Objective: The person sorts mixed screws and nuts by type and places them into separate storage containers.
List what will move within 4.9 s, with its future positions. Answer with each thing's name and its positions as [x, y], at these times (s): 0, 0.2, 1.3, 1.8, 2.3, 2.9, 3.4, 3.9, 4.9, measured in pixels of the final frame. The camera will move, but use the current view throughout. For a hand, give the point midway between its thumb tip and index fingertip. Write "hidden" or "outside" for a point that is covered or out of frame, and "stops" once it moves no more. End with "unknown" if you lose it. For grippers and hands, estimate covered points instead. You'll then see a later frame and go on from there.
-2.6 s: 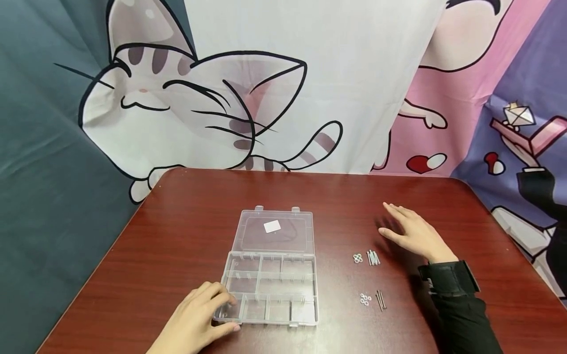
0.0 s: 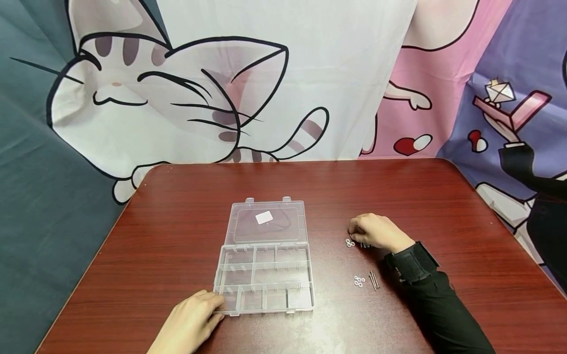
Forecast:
small silver hex nut: [352, 238] [352, 238] [328, 232] [300, 242] [284, 248] [286, 250] stops
right hand: [346, 237] [346, 237] [324, 235] [294, 243] [278, 248] [274, 248] [284, 238] [310, 227] [344, 239]

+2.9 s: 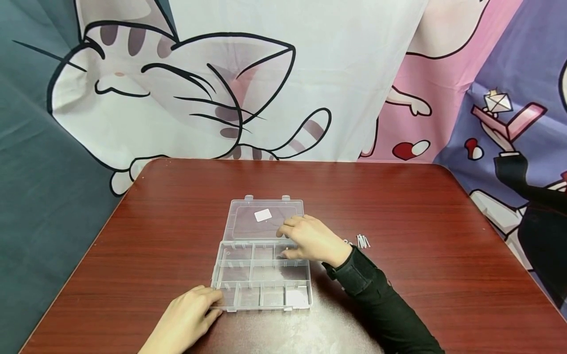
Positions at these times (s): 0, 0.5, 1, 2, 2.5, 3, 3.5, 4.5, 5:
small silver hex nut: hidden hidden hidden hidden [351, 244] [351, 244] [350, 243] [329, 232] [309, 234]
right hand: [274, 246] [284, 236] [311, 226] [343, 239] [345, 245] [345, 246] [347, 245] [326, 234] [308, 235]

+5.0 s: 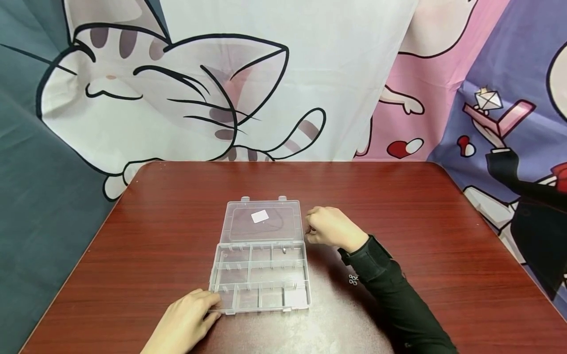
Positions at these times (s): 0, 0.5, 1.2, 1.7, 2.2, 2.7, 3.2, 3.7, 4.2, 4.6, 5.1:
small silver hex nut: [307, 234] [291, 240] [280, 247] [278, 262] stops
right hand: [305, 235] [288, 241] [277, 247] [271, 245] [275, 241] [287, 237] [305, 231] [321, 227] [336, 234] [339, 239] [337, 241]

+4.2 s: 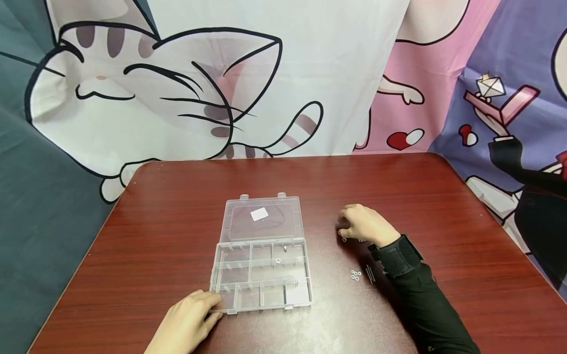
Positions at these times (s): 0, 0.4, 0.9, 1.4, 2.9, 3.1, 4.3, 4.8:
small silver hex nut: hidden [341, 235] [340, 234] [340, 234] [313, 229] [304, 231] [278, 245] [278, 250]
right hand: [336, 230] [340, 236] [338, 237] [338, 237] [310, 229] [303, 232] [275, 245] [273, 242]

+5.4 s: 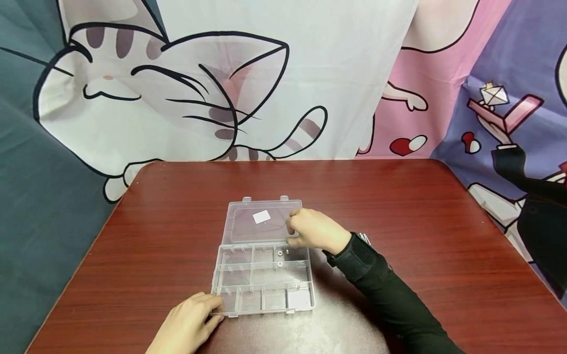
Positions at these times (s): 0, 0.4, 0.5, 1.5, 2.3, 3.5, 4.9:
small silver hex nut: hidden hidden hidden hidden [347, 243] [347, 240] [301, 237]
right hand: [284, 239] [305, 234] [312, 233] [345, 240] [345, 244] [345, 241] [300, 239]

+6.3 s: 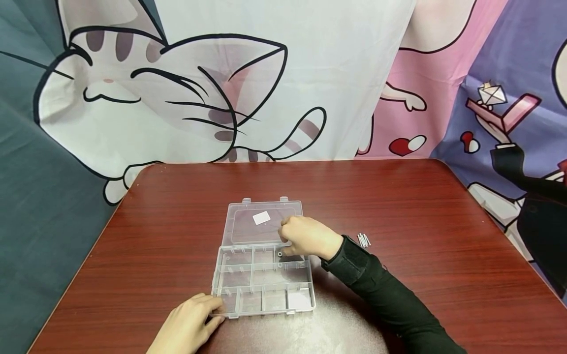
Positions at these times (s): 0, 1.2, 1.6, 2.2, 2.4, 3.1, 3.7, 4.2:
small silver hex nut: [286, 252] [294, 263] stops
right hand: [279, 248] [294, 241] [309, 237] [338, 227] [345, 229] [354, 243] stops

